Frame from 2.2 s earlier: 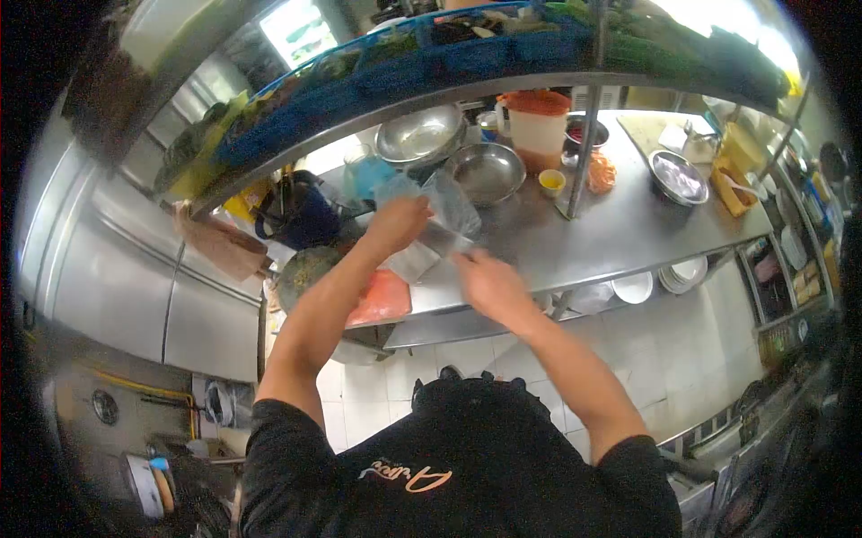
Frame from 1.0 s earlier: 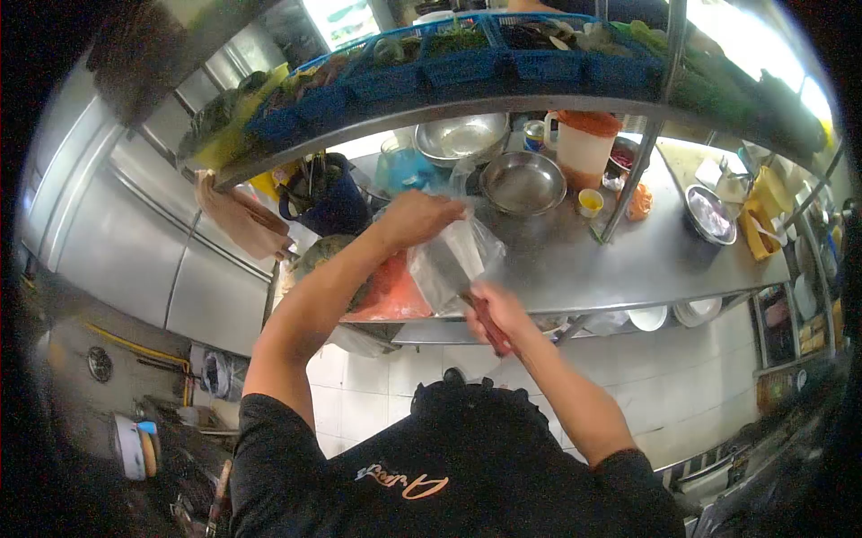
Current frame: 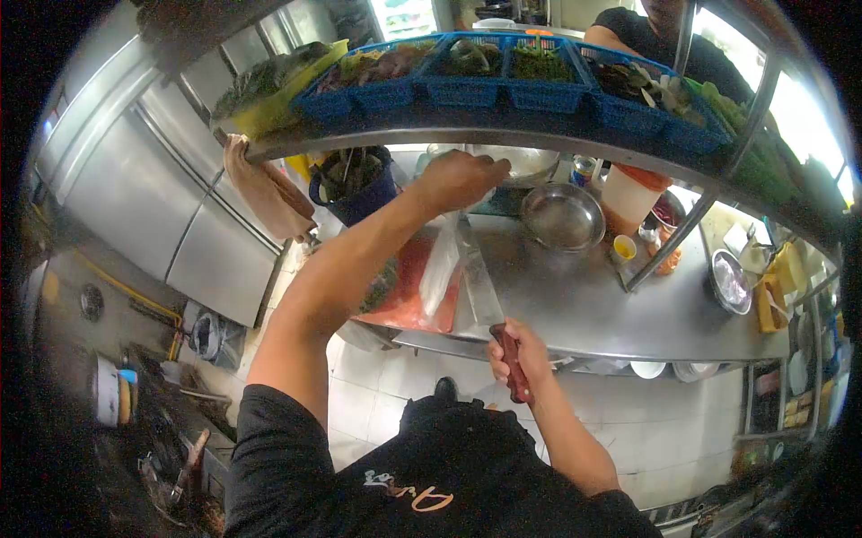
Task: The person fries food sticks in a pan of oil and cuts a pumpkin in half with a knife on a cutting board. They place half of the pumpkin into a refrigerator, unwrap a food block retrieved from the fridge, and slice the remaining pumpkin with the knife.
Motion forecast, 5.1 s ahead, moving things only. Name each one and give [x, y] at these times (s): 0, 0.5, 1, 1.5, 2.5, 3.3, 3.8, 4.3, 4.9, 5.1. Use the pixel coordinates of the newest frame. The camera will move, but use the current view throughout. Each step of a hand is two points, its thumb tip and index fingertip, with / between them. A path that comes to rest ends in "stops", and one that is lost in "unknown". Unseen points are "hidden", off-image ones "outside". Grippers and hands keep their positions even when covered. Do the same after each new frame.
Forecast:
large knife with red-brown handle: [485, 299] [470, 299] [561, 295] [562, 301] hidden hidden hidden hidden hidden hidden
clear bag of white food sticks: [439, 269] [463, 267] [465, 267] [481, 313] [236, 281] [248, 255] [255, 264] [254, 183] [274, 126] [277, 115]
clear plastic scrap: hidden hidden [462, 313] [453, 369] [255, 292] hidden hidden hidden hidden hidden
left hand: [493, 180]/[492, 172] [565, 181]/[558, 170] [473, 277]/[448, 254] [462, 336]/[451, 304] [252, 302]/[247, 297] [325, 311]/[330, 313] [302, 304]/[301, 311] [245, 194]/[263, 185] [276, 128]/[282, 131] [277, 122]/[284, 122]
right hand: [509, 325]/[503, 338] [471, 317]/[469, 310] [565, 331]/[573, 311] [497, 310]/[494, 309] [252, 267]/[256, 268] [248, 249]/[264, 253] [250, 265]/[269, 263] [252, 186]/[264, 185] [274, 126]/[286, 123] [277, 112]/[282, 109]

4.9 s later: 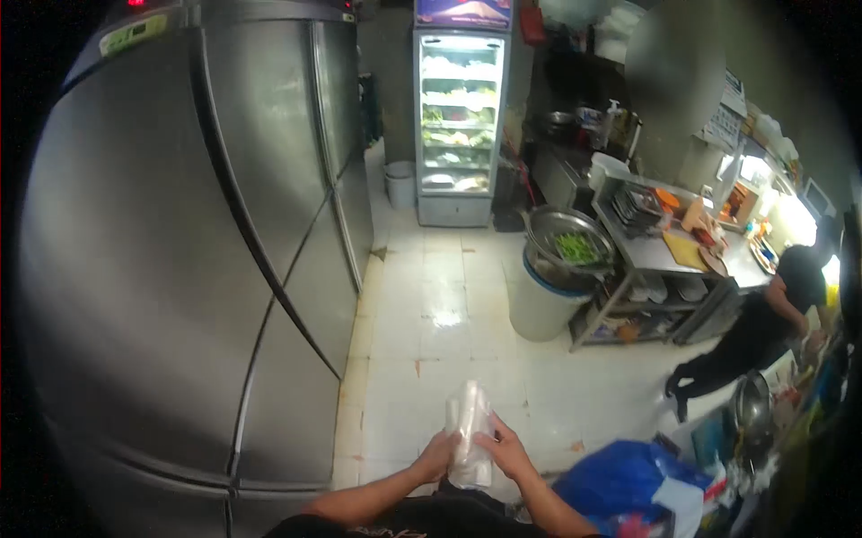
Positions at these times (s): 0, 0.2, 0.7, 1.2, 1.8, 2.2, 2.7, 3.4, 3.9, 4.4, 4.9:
clear bag of white food sticks: [470, 434] [418, 373] [386, 260] [368, 200] [343, 163] [349, 109] hidden hidden hidden hidden hidden
stainless steel refrigerator door: [341, 94] [341, 94] [341, 94] [341, 94] [337, 87] [395, 82] [382, 76] [190, 215] [190, 215] hidden hidden
left hand: [460, 428]/[469, 428] [415, 383]/[418, 374] [376, 257]/[382, 259] [360, 203]/[368, 203] [337, 168]/[341, 164] [336, 108]/[338, 106] [349, 153]/[347, 160] [466, 300]/[473, 306] [426, 344]/[430, 358] [493, 389]/[499, 382] outside
right hand: [473, 436]/[480, 411] [421, 365]/[416, 344] [427, 230]/[423, 233] [362, 147]/[356, 152] [345, 130]/[346, 133] [427, 138]/[425, 138] [400, 134]/[393, 135] [383, 223]/[379, 230] [363, 286]/[360, 289] [347, 470]/[348, 469] [349, 490]/[344, 487]

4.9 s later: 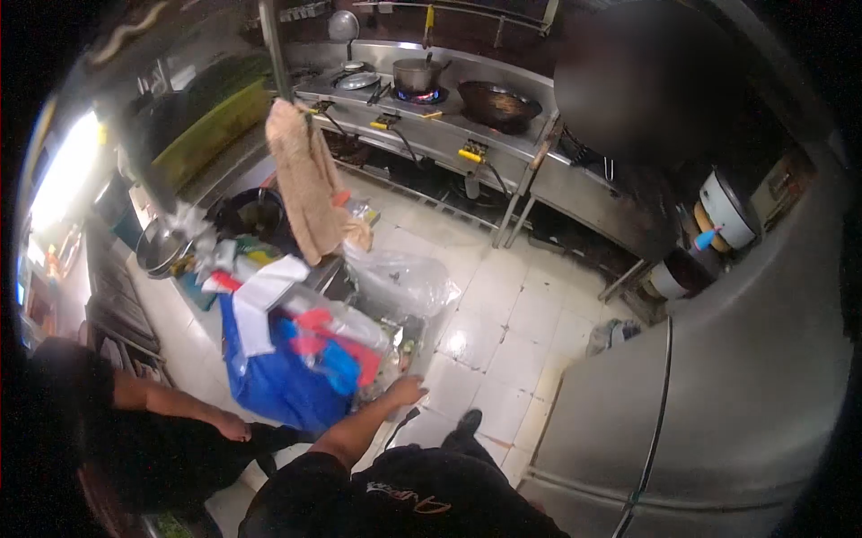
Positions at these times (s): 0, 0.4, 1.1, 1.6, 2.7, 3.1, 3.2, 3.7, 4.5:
beige wiping cloth: [356, 233] [356, 233] [356, 233] [356, 233] [329, 236] [334, 149] [315, 133] [323, 158] [299, 157]
left hand: [424, 393]/[418, 384] [451, 312]/[445, 311] [447, 199]/[438, 200] [417, 196]/[409, 204] [332, 216]/[323, 223] [335, 139]/[328, 145] [330, 145]/[319, 148] [325, 163]/[307, 165] [330, 165]/[317, 179]
right hand: [517, 492]/[519, 494] [559, 354]/[562, 357] [502, 190]/[503, 191] [466, 149]/[471, 149] [344, 140]/[338, 146] [335, 134]/[320, 135] [308, 130]/[296, 130] [320, 154]/[317, 162] [309, 148]/[302, 152]

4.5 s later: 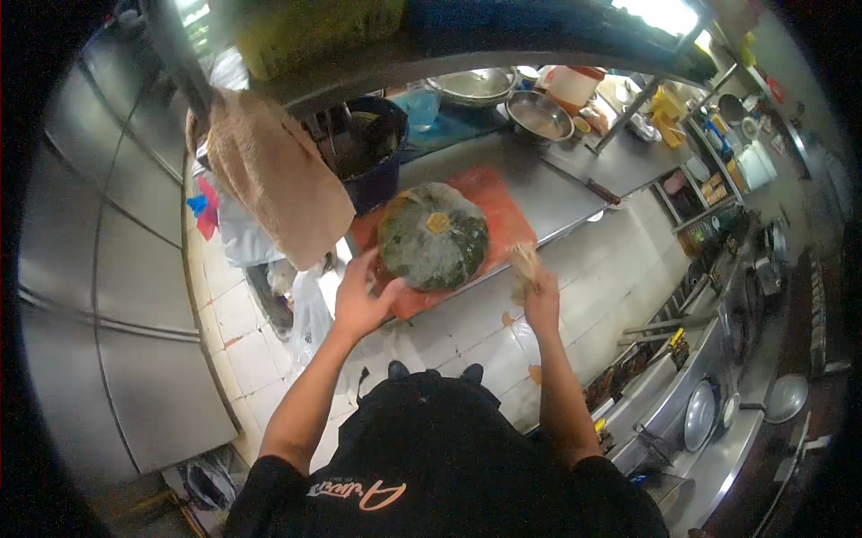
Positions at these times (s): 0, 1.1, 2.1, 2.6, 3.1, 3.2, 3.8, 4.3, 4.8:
beige wiping cloth: [523, 266] [594, 259] [607, 192] [614, 167] [661, 156] [665, 155] [671, 151] [650, 167] [638, 158]
left hand: [399, 286]/[377, 253] [356, 238]/[368, 236] [442, 175]/[425, 161] [597, 132]/[587, 128] [623, 128]/[614, 123] [638, 128]/[628, 123] [661, 148]/[657, 141] [651, 191]/[642, 190] [639, 275]/[623, 277]
right hand: [531, 286]/[530, 272] [611, 242]/[603, 232] [624, 178]/[614, 178] [628, 175]/[619, 162] [671, 164]/[668, 154] [676, 162]/[673, 152] [679, 154]/[675, 148] [655, 175]/[648, 161] [629, 185]/[620, 170]

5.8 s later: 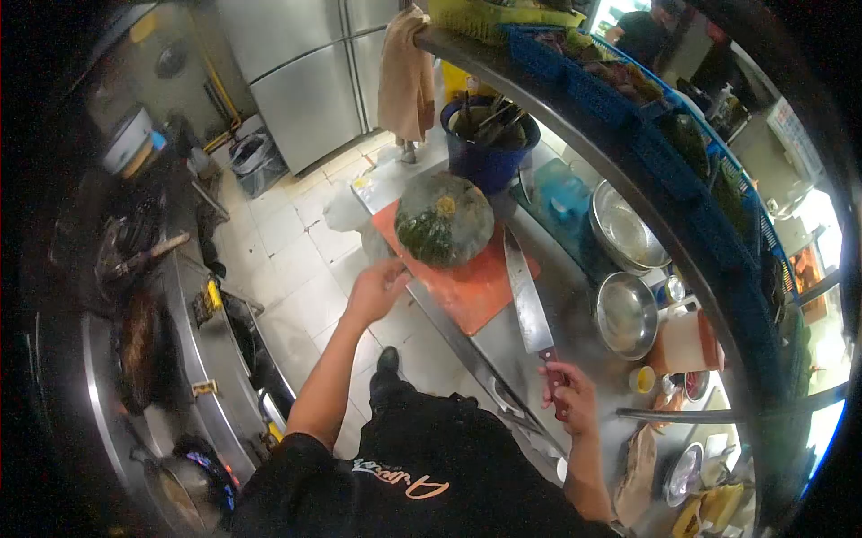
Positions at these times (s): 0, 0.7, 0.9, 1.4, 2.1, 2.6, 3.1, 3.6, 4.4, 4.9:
large knife with red-brown handle: [532, 317] [533, 289] [521, 240] [469, 185] [451, 190] [452, 233] [463, 306] [466, 302] [465, 305] [486, 267]
green pumpkin: [443, 221] [445, 227] [447, 233] [447, 235] [453, 250] [450, 244] [444, 239] [443, 252] [441, 248] [431, 233]
left hand: [407, 280]/[401, 262] [425, 204]/[415, 185] [427, 200]/[418, 185] [439, 198]/[434, 181] [469, 200]/[465, 191] [475, 212]/[469, 191] [466, 210]/[460, 188] [459, 218]/[452, 197] [455, 210]/[453, 199] [411, 253]/[406, 201]
right hand: [558, 390]/[551, 364] [609, 274]/[593, 257] [672, 199]/[619, 157] [535, 84]/[491, 92] [483, 103]/[470, 122] [484, 264]/[474, 271] [477, 370]/[468, 364] [466, 342]/[497, 322] [472, 353]/[499, 340] [503, 285]/[513, 279]

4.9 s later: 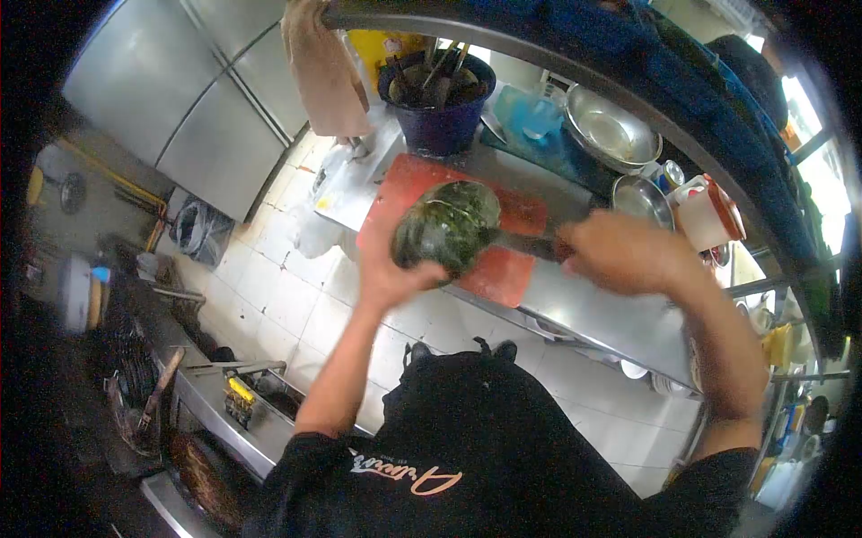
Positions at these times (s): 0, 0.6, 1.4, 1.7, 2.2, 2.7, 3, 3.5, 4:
large knife with red-brown handle: [528, 243] [522, 192] [531, 247] [539, 233] [513, 255] [522, 269] [504, 272] [495, 296] [499, 296]
green pumpkin: [446, 230] [438, 213] [456, 186] [471, 186] [449, 182] [456, 203] [439, 210] [441, 227] [444, 232]
left hand: [442, 264]/[403, 209] [437, 254]/[398, 192] [453, 225]/[417, 160] [474, 205]/[449, 142] [455, 182]/[424, 139] [449, 192]/[426, 157] [412, 182]/[396, 175] [435, 192]/[413, 178] [452, 290]/[450, 243]
right hand: [575, 266]/[575, 252] [533, 127]/[523, 83] [559, 270]/[579, 255] [561, 258]/[579, 254] [532, 297]/[544, 287] [545, 307]/[558, 298] [522, 305]/[535, 297] [506, 326]/[519, 314] [518, 324]/[522, 306]

